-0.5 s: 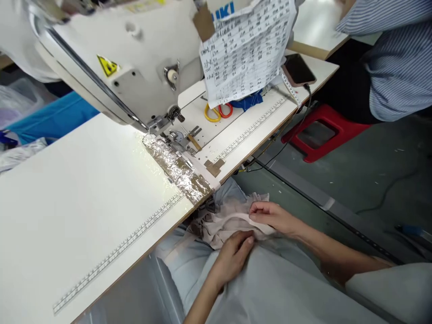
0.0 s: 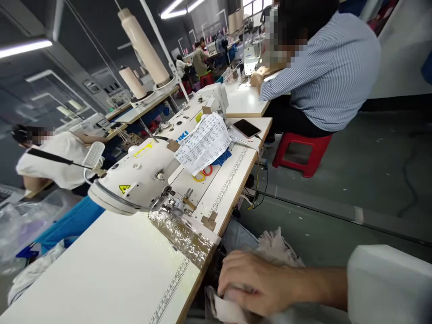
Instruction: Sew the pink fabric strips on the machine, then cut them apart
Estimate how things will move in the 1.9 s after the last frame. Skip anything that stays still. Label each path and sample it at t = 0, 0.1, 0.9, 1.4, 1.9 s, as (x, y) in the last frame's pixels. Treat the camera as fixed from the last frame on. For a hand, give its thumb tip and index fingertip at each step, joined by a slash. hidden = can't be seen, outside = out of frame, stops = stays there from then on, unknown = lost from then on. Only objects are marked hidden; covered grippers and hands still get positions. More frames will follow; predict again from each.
pale pink fabric strip: (228, 308) (229, 317) outside outside outside
right hand: (232, 296)/(226, 306) outside outside outside outside

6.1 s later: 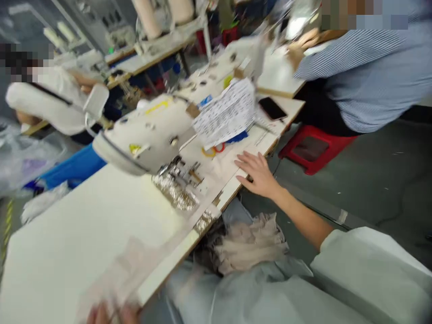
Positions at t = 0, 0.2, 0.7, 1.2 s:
pale pink fabric strip: (189, 223) (193, 246) hidden hidden
right hand: (236, 177)/(233, 164) (239, 191)/(232, 186) (241, 236)/(242, 234) (253, 259)/(257, 264)

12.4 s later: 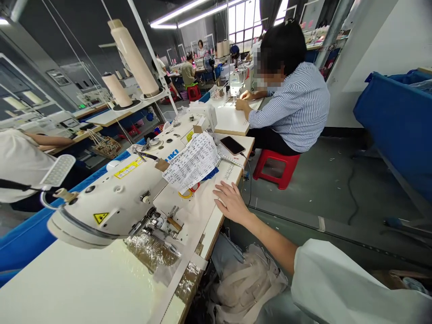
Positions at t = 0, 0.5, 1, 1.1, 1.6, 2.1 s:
pale pink fabric strip: (186, 257) outside hidden hidden hidden hidden
right hand: (216, 200)/(211, 193) (227, 237)/(220, 239) (230, 267)/(238, 270) (229, 263)/(235, 269) (215, 292)/(208, 300) (229, 243)/(227, 239)

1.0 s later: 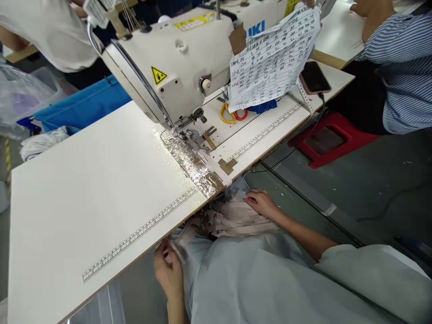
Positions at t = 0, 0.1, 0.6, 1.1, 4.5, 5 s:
pale pink fabric strip: hidden hidden (244, 224) (208, 217) (209, 170) (197, 200)
left hand: (177, 241)/(173, 233) (196, 230)/(197, 225) (249, 216)/(240, 230) (135, 265)/(132, 274) unknown
right hand: (243, 195)/(248, 200) (245, 192)/(247, 198) (244, 201)/(234, 204) (279, 172)/(272, 170) (266, 131)/(263, 123) (259, 162)/(251, 156)

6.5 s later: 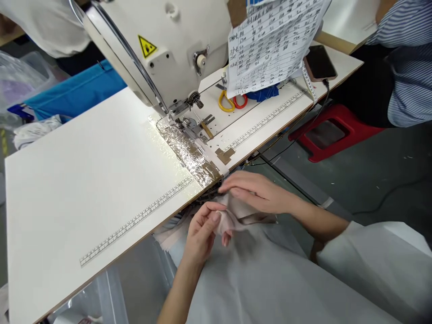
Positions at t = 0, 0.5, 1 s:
pale pink fabric strip: (231, 216) (208, 202) (183, 178)
left hand: (217, 213)/(223, 212) (135, 254)/(132, 244) (110, 244)/(113, 229)
right hand: (233, 195)/(226, 204) (275, 153)/(271, 155) (266, 131)/(255, 127)

